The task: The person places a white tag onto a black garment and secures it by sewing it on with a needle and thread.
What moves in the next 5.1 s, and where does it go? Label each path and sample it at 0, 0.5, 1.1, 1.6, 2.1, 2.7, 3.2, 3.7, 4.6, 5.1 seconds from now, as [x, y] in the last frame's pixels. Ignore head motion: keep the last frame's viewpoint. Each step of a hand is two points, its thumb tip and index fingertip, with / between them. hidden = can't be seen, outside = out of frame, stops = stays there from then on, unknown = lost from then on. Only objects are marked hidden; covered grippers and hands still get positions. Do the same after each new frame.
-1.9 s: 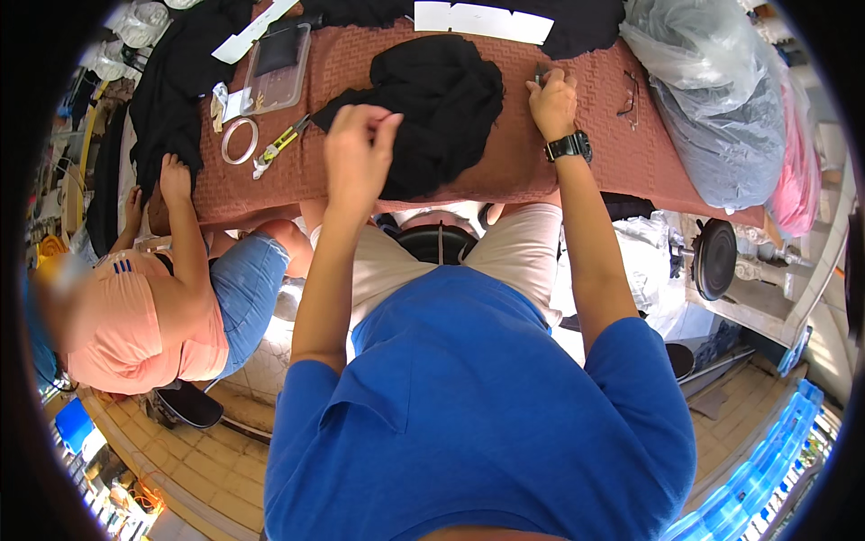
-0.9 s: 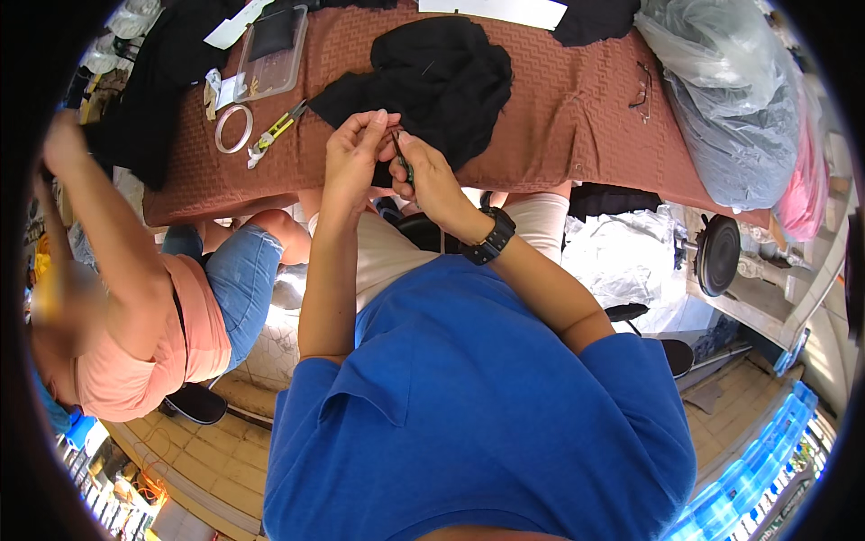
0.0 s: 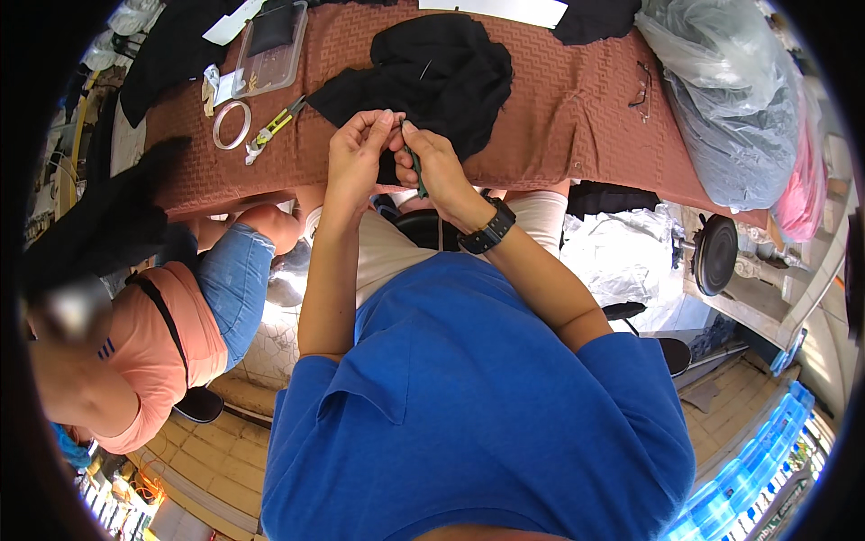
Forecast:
green thread snips: [414, 161] [517, 90] [562, 101] stops
sewing needle: [424, 69] [424, 69] [399, 77] [461, 41] [460, 60] [495, 68] [498, 77] [564, 63] [559, 58] hidden
left hand: [387, 113]/[398, 117] [366, 109]/[372, 108] [336, 69]/[353, 71] [331, 70]/[350, 78] [355, 107]/[357, 87] [395, 102]/[387, 93] [407, 107]/[401, 95] [353, 119]/[341, 105] [348, 133]/[342, 121] [336, 132]/[330, 120]
right hand: [408, 123]/[394, 149] [510, 94]/[519, 82] [410, 79]/[401, 80] [489, 37]/[477, 36] [477, 55]/[471, 46] [493, 84]/[489, 77] [497, 95]/[493, 87] [567, 61]/[570, 61] [556, 58]/[559, 56] [550, 55]/[566, 54]

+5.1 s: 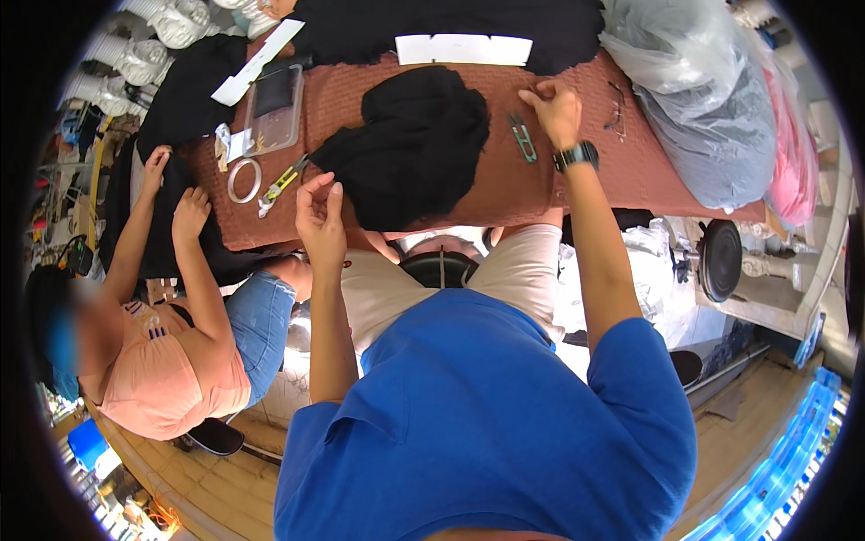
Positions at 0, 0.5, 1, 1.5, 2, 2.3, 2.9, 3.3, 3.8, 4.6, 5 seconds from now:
black garment: [412, 146] [403, 152] [422, 128] [425, 133] [422, 153] [421, 159] [429, 89] [441, 61] [437, 153] [426, 152] [426, 152]
left hand: [337, 187]/[331, 176] [331, 174]/[334, 157] [394, 161]/[382, 154] [262, 111]/[348, 100] [286, 157]/[318, 143] [257, 156]/[278, 153] [169, 95]/[176, 74] [216, 141]/[216, 120] [297, 246]/[298, 232] [491, 150]/[491, 127] [494, 154]/[492, 126]
right hand: [524, 92]/[539, 89] [437, 194]/[454, 154] [473, 85]/[457, 89] [546, 15]/[518, 27] [561, 81]/[541, 80] [584, 101]/[565, 100] [648, 21]/[627, 9] [647, 64]/[631, 56] [579, 195]/[576, 189] [503, 132]/[501, 126] [502, 133]/[502, 128]

